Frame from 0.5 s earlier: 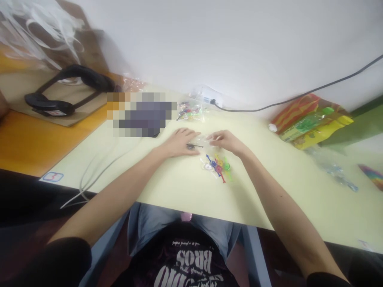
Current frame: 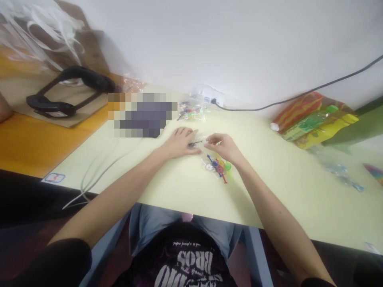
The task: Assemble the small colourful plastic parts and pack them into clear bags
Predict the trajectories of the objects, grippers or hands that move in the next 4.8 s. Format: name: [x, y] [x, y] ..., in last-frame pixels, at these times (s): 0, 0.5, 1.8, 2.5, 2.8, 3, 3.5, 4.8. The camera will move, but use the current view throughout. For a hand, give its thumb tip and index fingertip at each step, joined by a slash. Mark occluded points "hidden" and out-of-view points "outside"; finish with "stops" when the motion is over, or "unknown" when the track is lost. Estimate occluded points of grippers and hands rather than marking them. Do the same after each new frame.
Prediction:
right hand: [205, 145]/[206, 142] [210, 143]/[214, 131] [216, 142]/[219, 141] [216, 150]/[215, 152] [216, 150]/[215, 152] [216, 150]/[215, 152] [216, 149]/[214, 151] [209, 158]/[212, 161]

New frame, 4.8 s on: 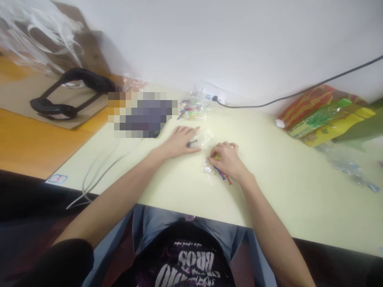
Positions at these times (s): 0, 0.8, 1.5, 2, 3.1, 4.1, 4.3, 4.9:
white plastic part: [208, 168] [210, 167] [208, 168] [215, 146] [217, 144] [213, 148] [210, 144] [198, 148]
right hand: [209, 158]/[212, 160] [202, 169]/[211, 171] [203, 171]/[206, 172] [215, 146]/[217, 145] [223, 144]/[221, 144] [218, 145]/[220, 147] [213, 140]/[217, 145] [205, 147]/[202, 152]

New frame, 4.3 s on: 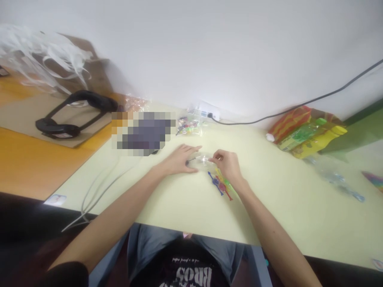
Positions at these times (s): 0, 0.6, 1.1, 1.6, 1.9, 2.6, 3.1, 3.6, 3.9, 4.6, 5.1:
white plastic part: [208, 160] [197, 164] [193, 162] [193, 164] stops
blue plastic part: [215, 182] [215, 182] [215, 182] [215, 182] [215, 182] [216, 177] [220, 166] [220, 154] [225, 156] [223, 156] [217, 165]
right hand: [210, 157]/[215, 161] [204, 163]/[200, 168] [201, 160]/[197, 163] [199, 167]/[196, 169] [209, 163]/[206, 166] [213, 177]/[217, 178] [220, 168]/[222, 168] [218, 159]/[217, 153] [222, 159]/[223, 155] [223, 162]/[222, 153] [221, 167]/[218, 166]

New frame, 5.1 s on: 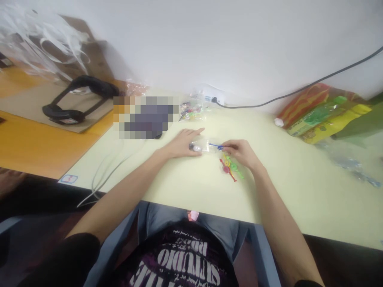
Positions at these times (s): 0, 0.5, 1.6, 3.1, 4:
blue plastic part: [220, 147] [212, 149] [213, 142] [200, 142] hidden
green plastic part: [233, 167] [233, 167] [233, 167] [233, 167] [230, 159]
right hand: [224, 149]/[221, 150] [217, 149]/[215, 150] [225, 142]/[224, 144] [203, 139]/[205, 140] [221, 162]/[226, 161]

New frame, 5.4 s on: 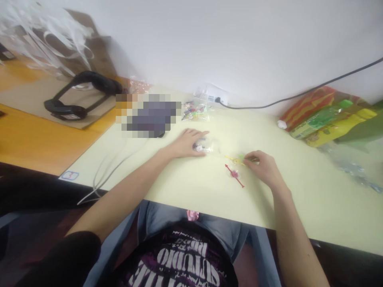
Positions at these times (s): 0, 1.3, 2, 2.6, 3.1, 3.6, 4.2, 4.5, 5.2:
green plastic part: [252, 160] [234, 147] [223, 147] [222, 146] [218, 149] [215, 147] [207, 146] [202, 144] [202, 144]
right hand: [246, 160]/[245, 161] [239, 153]/[239, 153] [232, 149]/[231, 151] [232, 149]/[230, 151] [229, 151]/[227, 151] [227, 148]/[226, 151] [219, 150]/[220, 153] [213, 150]/[215, 152] [225, 144]/[220, 142]

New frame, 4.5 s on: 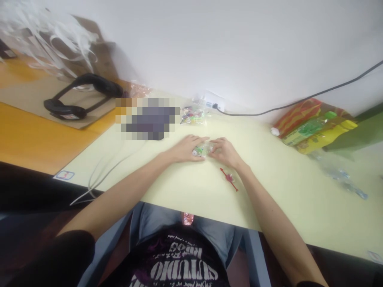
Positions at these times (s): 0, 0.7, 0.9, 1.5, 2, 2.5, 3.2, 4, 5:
red plastic part: [229, 178] [229, 178] [229, 178] [240, 171] [241, 158] [219, 153] [213, 150] [208, 147] [199, 147]
right hand: [210, 154]/[211, 156] [221, 149]/[216, 146] [227, 172]/[230, 157] [234, 173]/[235, 173] [240, 159]/[240, 159] [222, 157]/[220, 156] [223, 152]/[218, 150] [219, 148]/[218, 150] [214, 149]/[210, 148]

